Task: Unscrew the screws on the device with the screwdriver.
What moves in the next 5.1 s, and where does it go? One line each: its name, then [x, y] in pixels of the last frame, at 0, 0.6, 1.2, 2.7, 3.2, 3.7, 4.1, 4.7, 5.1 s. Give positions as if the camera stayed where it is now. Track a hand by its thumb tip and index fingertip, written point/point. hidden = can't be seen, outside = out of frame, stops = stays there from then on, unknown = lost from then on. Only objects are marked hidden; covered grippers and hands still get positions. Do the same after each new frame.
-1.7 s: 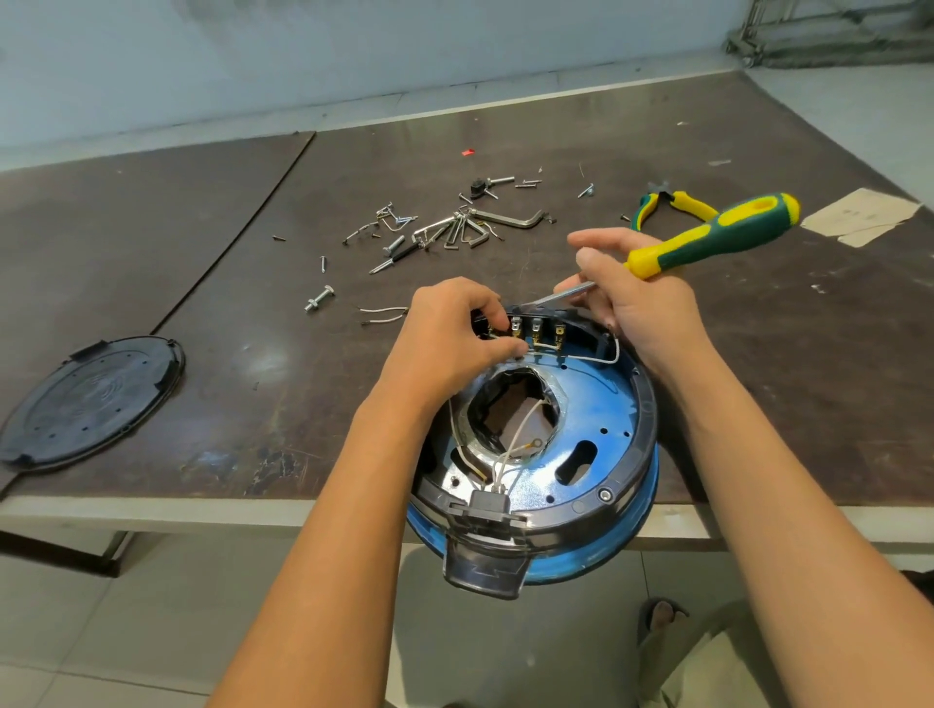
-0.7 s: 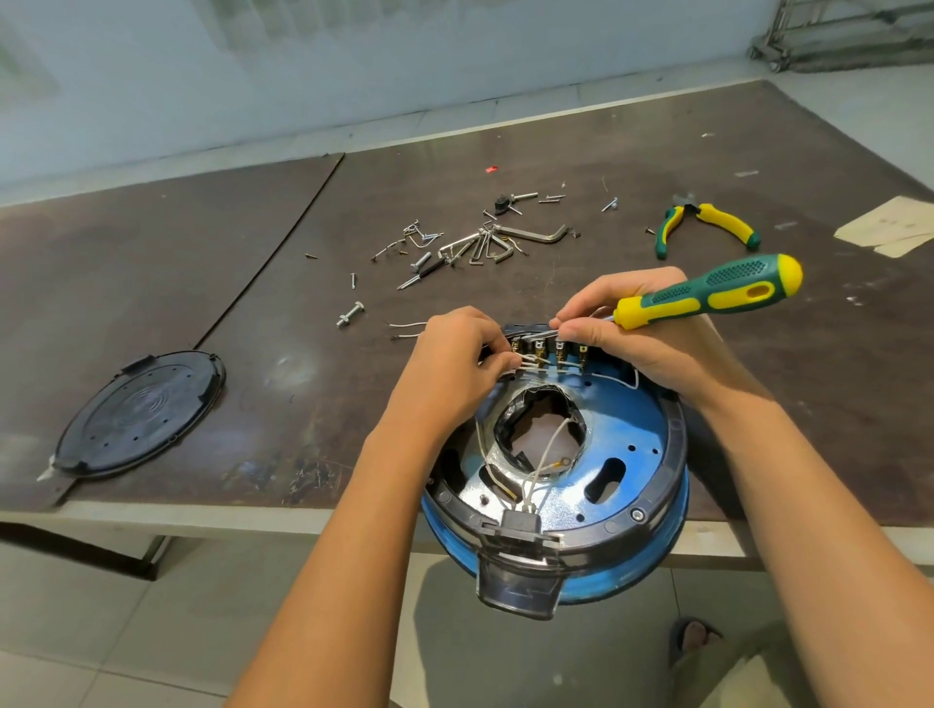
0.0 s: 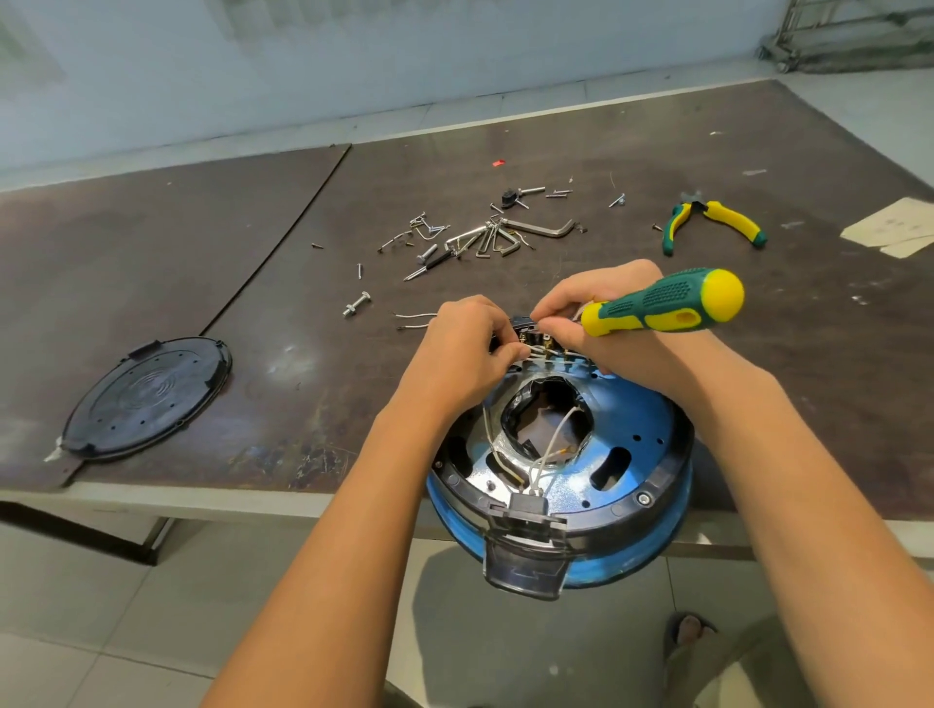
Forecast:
green and yellow screwdriver: [642, 309] [651, 271] [649, 295] [644, 280] [664, 254] [658, 260] [661, 252] [657, 247] [669, 251]
right hand: [544, 318]/[535, 317] [583, 297]/[551, 285] [558, 304]/[541, 301] [548, 304]/[532, 306] [578, 286]/[560, 287] [563, 287]/[545, 293] [583, 283]/[561, 283] [576, 263]/[564, 285] [579, 266]/[568, 276]

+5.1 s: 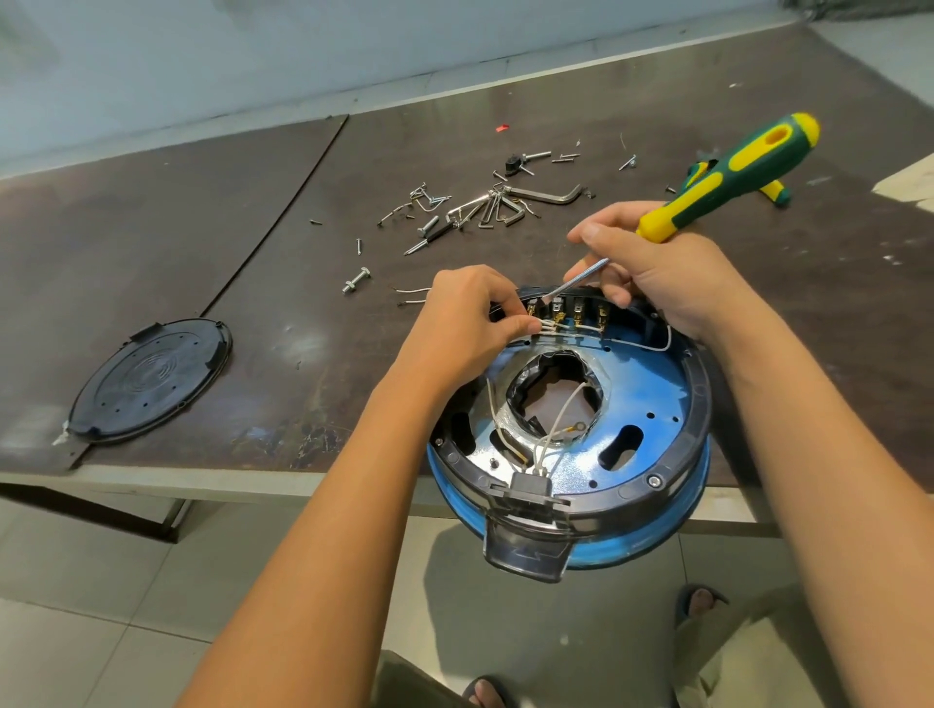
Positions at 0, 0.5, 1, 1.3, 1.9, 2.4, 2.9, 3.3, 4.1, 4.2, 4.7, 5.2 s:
right hand: [585, 229]/[573, 241] [569, 239]/[563, 256] [568, 233]/[568, 255] [570, 237]/[571, 256] [577, 230]/[574, 248] [583, 230]/[574, 250] [585, 218]/[576, 241] [576, 229]/[572, 251] [584, 217]/[574, 248] stops

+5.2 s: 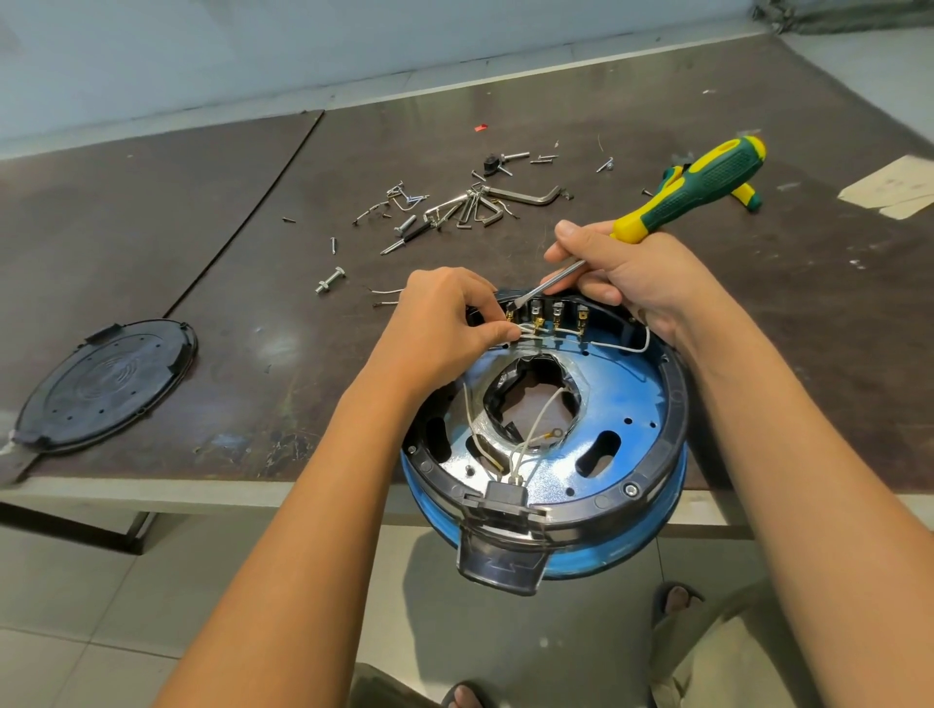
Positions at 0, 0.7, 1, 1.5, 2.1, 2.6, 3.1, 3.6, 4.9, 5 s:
green and yellow screwdriver: [649, 217] [671, 214] [672, 215] [675, 214] [754, 233] [742, 250] [738, 288] [729, 295] [734, 239] [732, 240]
round blue and black device: [544, 434] [544, 434] [544, 434] [544, 434] [553, 436] [542, 409] [535, 405] stops
long white wire: hidden [490, 330] [472, 319] [445, 303] [416, 285] stops
left hand: [522, 329]/[505, 330] [514, 313]/[503, 315] [460, 217]/[455, 233] [425, 244]/[441, 232] [521, 325]/[509, 319] [514, 319]/[536, 300] [547, 314]/[568, 294] [554, 309]/[564, 303] [568, 314]/[565, 317] [567, 315]/[564, 317]
right hand: [560, 224]/[550, 259] [585, 204]/[568, 243] [589, 199]/[572, 239] [592, 197]/[568, 237] [607, 253]/[611, 262] [599, 277]/[614, 273] [601, 312]/[611, 299] [595, 309]/[604, 304] [603, 272]/[626, 278] [602, 272]/[627, 278]

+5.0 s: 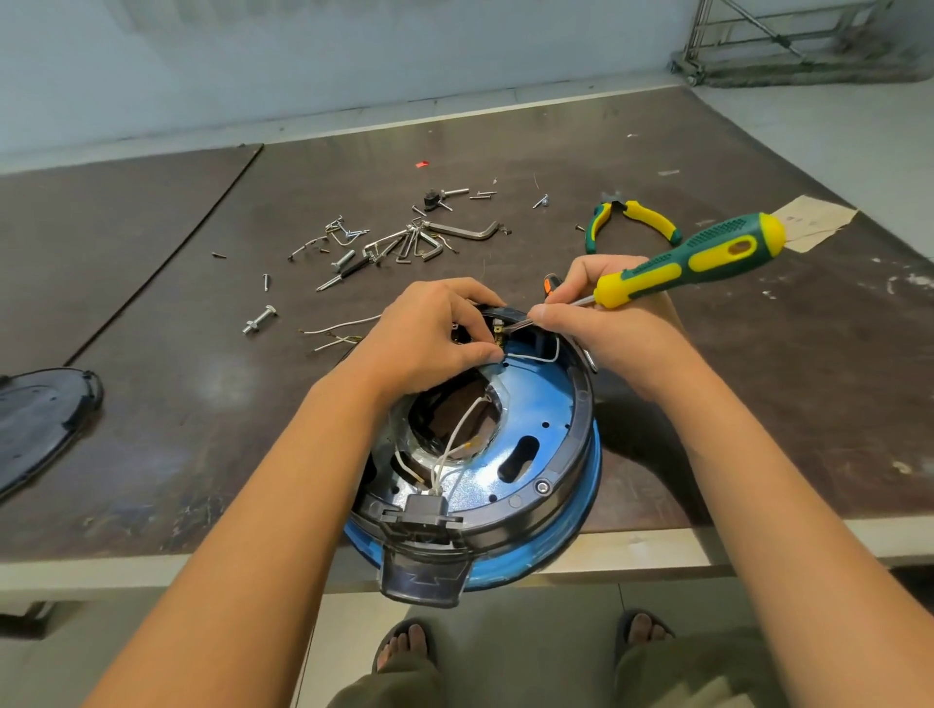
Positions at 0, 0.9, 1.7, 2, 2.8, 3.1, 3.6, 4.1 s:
right hand: [532, 310]/[556, 315] [530, 305]/[547, 303] [530, 302]/[545, 299] [529, 301]/[544, 297] [531, 314]/[549, 313] [532, 306]/[549, 305] [529, 304]/[544, 297] [536, 309]/[544, 306]

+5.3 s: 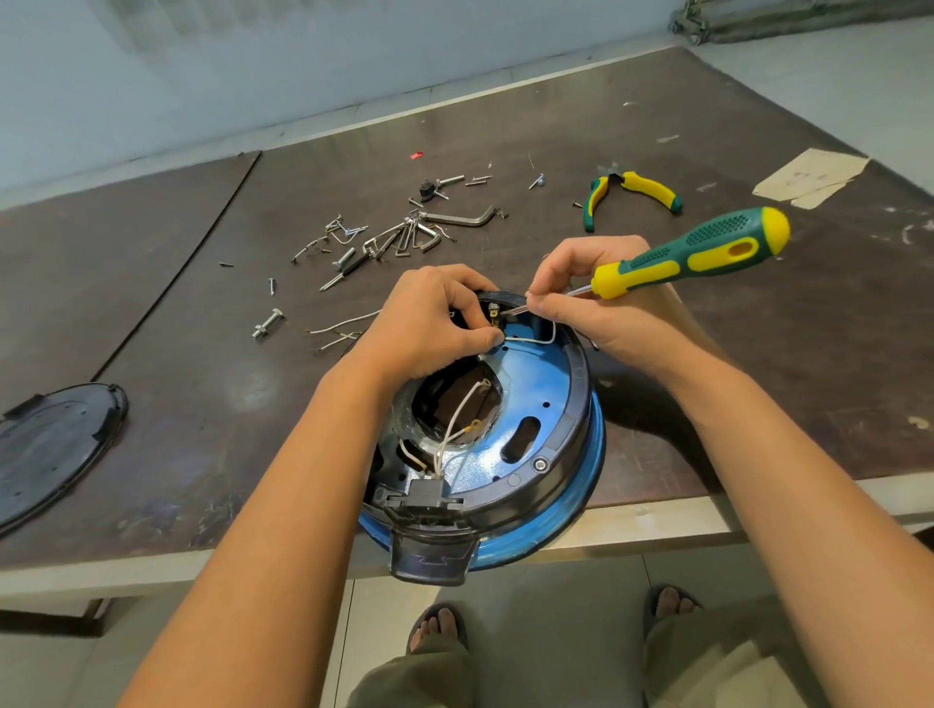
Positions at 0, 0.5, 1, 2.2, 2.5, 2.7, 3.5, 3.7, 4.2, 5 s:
green and yellow screwdriver: [648, 270] [647, 274] [641, 254] [628, 230] [624, 229] [631, 237] [637, 262] [636, 261] [638, 245] [596, 220]
right hand: [529, 300]/[533, 296] [529, 302]/[532, 298] [524, 293]/[531, 287] [522, 283]/[525, 267] [522, 281]/[525, 266] [525, 283]/[527, 269] [529, 301]/[521, 297] [527, 302]/[521, 296] [524, 293]/[524, 284] [518, 291]/[501, 287]

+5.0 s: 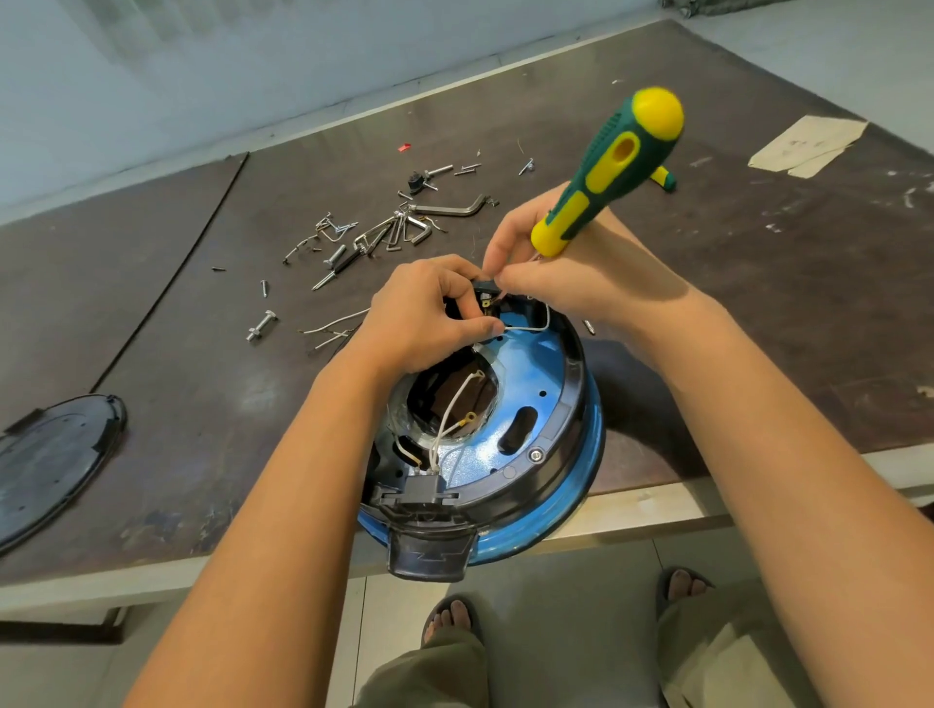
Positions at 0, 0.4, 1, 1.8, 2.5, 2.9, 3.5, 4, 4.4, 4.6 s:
green and yellow screwdriver: [584, 200] [590, 205] [645, 243] [636, 276] [622, 279] [630, 235] [623, 248] [620, 211] stops
right hand: [508, 278]/[490, 275] [504, 289]/[501, 263] [532, 261]/[550, 285] [527, 275]/[551, 303] [514, 285]/[536, 306] [516, 265]/[547, 294] [516, 270]/[541, 297] [517, 255]/[545, 274] [520, 253]/[547, 266] [523, 255]/[544, 265]

